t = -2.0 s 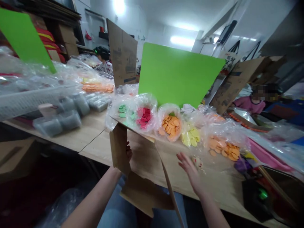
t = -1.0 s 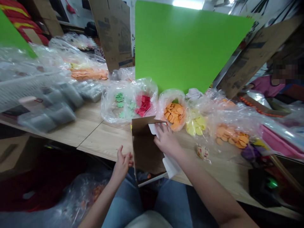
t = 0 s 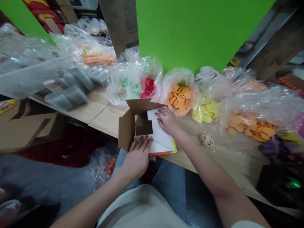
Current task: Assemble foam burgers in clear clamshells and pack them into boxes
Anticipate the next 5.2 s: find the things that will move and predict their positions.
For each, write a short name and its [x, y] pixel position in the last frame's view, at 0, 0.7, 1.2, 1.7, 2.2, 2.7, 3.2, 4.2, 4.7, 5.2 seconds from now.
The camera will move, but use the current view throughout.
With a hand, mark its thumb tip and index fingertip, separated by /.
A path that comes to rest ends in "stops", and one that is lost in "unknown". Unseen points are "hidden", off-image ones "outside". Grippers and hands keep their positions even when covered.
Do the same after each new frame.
yellow printed cardboard display box: [148, 130] [151, 130] [153, 131] [155, 130] [156, 130] [158, 129] [162, 121] [172, 110] stops
clear plastic insert tray: hidden hidden hidden hidden hidden hidden hidden [90, 63] [90, 58] outside
left hand: [147, 155]/[152, 141] [143, 159]/[152, 154] [144, 144]/[150, 133] [140, 144]/[141, 133] [143, 141]/[134, 128] [133, 135]/[138, 134] [177, 157]/[176, 149] [101, 83]/[101, 80] [98, 68]/[97, 70] outside
right hand: [159, 117]/[157, 112] [149, 121]/[142, 111] [154, 111]/[146, 104] [161, 118]/[156, 111] [156, 133]/[156, 134] [187, 171]/[184, 167] unknown

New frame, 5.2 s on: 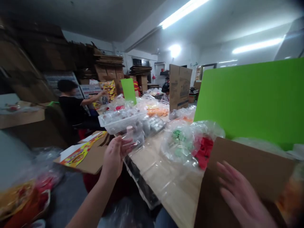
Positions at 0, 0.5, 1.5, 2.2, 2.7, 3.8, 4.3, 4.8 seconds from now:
yellow printed cardboard display box: [242, 199] [242, 199] [242, 199] [221, 214] [230, 219] [172, 158] [155, 140] [165, 117]
clear plastic insert tray: [131, 138] [265, 209] [220, 219] outside outside hidden hidden hidden
left hand: [122, 138]/[125, 140] [220, 189]/[209, 163] outside/[213, 207] outside outside unknown
right hand: [219, 186]/[218, 164] outside [227, 202]/[218, 189] [213, 202]/[204, 185] outside unknown

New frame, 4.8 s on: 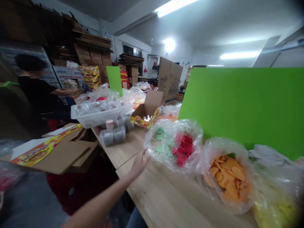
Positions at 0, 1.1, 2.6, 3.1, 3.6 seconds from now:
stack of clear clamshells: [113, 136] [116, 137] outside stops
small wrapped round snack: hidden hidden outside [114, 158] [114, 142]
left hand: [149, 154]/[146, 149] [114, 142]/[114, 144] outside [116, 158]/[116, 158] [124, 176]/[122, 170]

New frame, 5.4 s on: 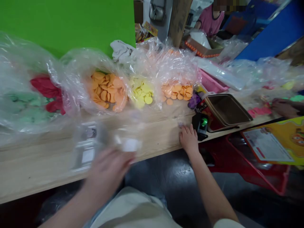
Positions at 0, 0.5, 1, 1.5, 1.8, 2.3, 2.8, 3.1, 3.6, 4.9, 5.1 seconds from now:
stack of clear clamshells: [89, 146] [89, 144] outside stops
clear labeled clamshell: [184, 124] [185, 131] stops
clear labeled clamshell: [131, 135] [162, 138] stops
clear labeled clamshell: hidden hidden [89, 151] [135, 135] [144, 131] [154, 133] stops
clear labeled clamshell: hidden hidden hidden [74, 155] [102, 141] [128, 139] stops
clear labeled clamshell: hidden hidden hidden hidden hidden [83, 156] [109, 136] [118, 134] [127, 132] [117, 133] [117, 133]
clear labeled clamshell: hidden hidden hidden hidden hidden hidden [70, 158] [33, 166] [86, 142] [90, 140] [95, 137]
left hand: [145, 157]/[148, 154] [106, 169]/[105, 158] [42, 187]/[25, 172] [74, 178]/[76, 178] [105, 160]/[106, 161] [80, 176]/[69, 159] [81, 178]/[86, 166] [53, 182]/[57, 177] [100, 146]/[103, 144] [41, 177]/[37, 159] [37, 181]/[40, 162]
right hand: [182, 133]/[181, 126] [134, 163]/[129, 148] [78, 174]/[80, 174] [115, 145]/[125, 150] [135, 145]/[135, 143] [95, 171]/[94, 159] [102, 147]/[103, 145] [116, 147]/[116, 146] [123, 150]/[123, 146] [88, 158]/[85, 148] [101, 152]/[94, 145]

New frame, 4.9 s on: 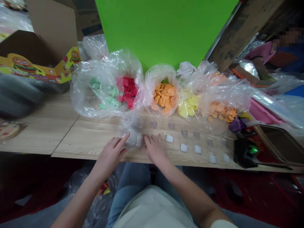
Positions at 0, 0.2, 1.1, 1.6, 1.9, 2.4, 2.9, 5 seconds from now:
clear labeled clamshell: hidden hidden [124, 141] [16, 137] outside outside stops
clear labeled clamshell: hidden hidden hidden [83, 144] [59, 137] stops
clear labeled clamshell: hidden hidden hidden hidden hidden hidden [117, 130] [42, 129]
clear labeled clamshell: hidden hidden hidden hidden hidden hidden [137, 107] [62, 147]
left hand: [127, 148]/[130, 134] [125, 150]/[130, 136] [131, 148]/[128, 135] [50, 142]/[53, 144] [24, 149]/[31, 135] [107, 145]/[108, 134] [118, 140]/[122, 134] [109, 139]/[110, 138]
right hand: [147, 145]/[145, 136] [157, 144]/[151, 136] [144, 146]/[148, 145] [90, 153]/[88, 154] [91, 152]/[89, 143] [139, 144]/[139, 146] [155, 136]/[154, 133] [118, 137]/[117, 133]

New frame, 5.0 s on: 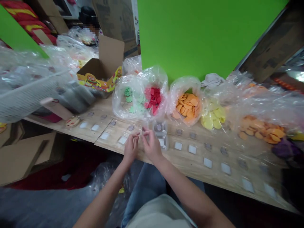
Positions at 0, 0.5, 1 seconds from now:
clear labeled clamshell: [138, 133] [131, 132] [129, 137]
clear labeled clamshell: [145, 131] [140, 147] [140, 147]
left hand: [138, 137]/[139, 137] [128, 150]/[136, 142] [142, 170]/[140, 144]
right hand: [147, 136]/[147, 133] [157, 141]/[160, 134] [162, 132]/[165, 132]

